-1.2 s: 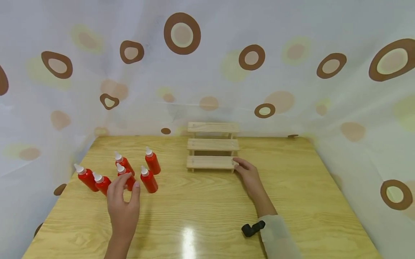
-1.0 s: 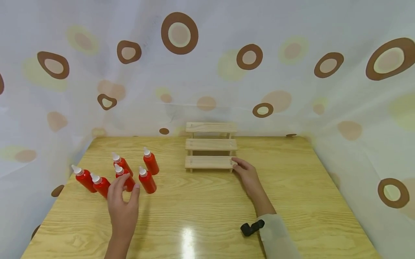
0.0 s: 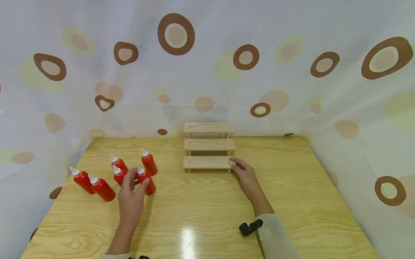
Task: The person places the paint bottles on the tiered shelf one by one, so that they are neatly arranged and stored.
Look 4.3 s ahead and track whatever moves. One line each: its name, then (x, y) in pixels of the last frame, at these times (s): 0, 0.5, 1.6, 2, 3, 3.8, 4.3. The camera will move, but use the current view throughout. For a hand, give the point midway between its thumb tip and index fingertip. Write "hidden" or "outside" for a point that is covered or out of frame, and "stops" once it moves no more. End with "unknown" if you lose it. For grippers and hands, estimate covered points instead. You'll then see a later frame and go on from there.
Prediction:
red paint bottle with white nozzle: (147, 183) (158, 170) (213, 126) (220, 119) stops
left hand: (151, 172) (164, 160) (220, 115) (227, 110) (223, 108) (181, 149) (135, 174)

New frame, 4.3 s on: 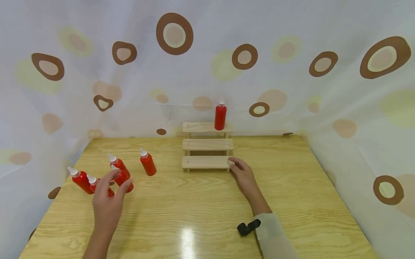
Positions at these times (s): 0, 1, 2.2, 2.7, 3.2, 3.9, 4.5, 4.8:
red paint bottle with white nozzle: (97, 186) (101, 189) (115, 176) (140, 158) (165, 144) (193, 124) (203, 117) (205, 116)
left hand: (134, 174) (105, 179) (118, 167) (145, 147) (169, 133) (199, 114) (209, 107) (211, 106)

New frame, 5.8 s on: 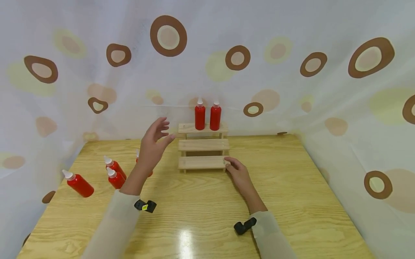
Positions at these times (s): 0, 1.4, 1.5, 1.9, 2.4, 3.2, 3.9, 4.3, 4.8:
red paint bottle with white nozzle: (117, 179) (118, 182) (118, 182) (119, 182) (121, 184) (155, 168) (194, 151) (205, 140) (215, 135)
left hand: (177, 127) (121, 172) (122, 172) (123, 173) (124, 173) (159, 159) (199, 140) (211, 130) (221, 127)

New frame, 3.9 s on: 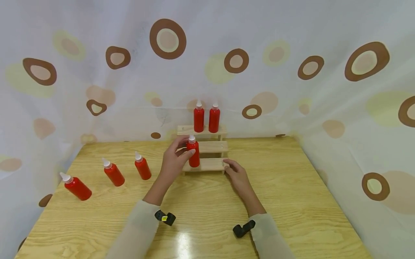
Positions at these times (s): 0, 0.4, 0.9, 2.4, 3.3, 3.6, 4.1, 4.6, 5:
red paint bottle with white nozzle: (193, 153) (204, 142) (214, 137) stops
left hand: (198, 142) (210, 132) (220, 129) (164, 149) (75, 174) (70, 176) (79, 178) (76, 179) (85, 172)

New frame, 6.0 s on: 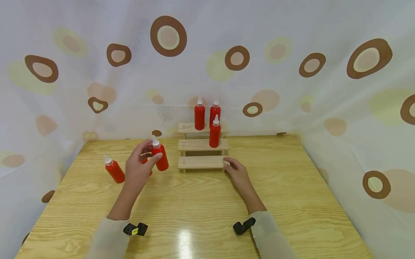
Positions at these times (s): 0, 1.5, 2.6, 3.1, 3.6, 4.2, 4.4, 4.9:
red paint bottle with white nozzle: (160, 156) (198, 134) stops
left hand: (164, 146) (204, 124) (190, 137) (155, 155) (149, 158) (148, 156) (148, 156) (158, 154)

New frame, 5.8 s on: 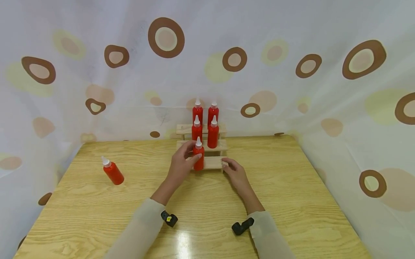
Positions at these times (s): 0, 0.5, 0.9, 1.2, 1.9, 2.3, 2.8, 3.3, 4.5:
red paint bottle with white nozzle: (198, 156) (211, 153) stops
red paint bottle with white nozzle: (113, 172) (113, 172) (113, 172) (113, 172) (113, 172) (113, 172) (113, 172) (113, 171) (164, 158)
left hand: (205, 147) (217, 145) (220, 145) (216, 144) (169, 154) (134, 161) (115, 165) (117, 163) (169, 150)

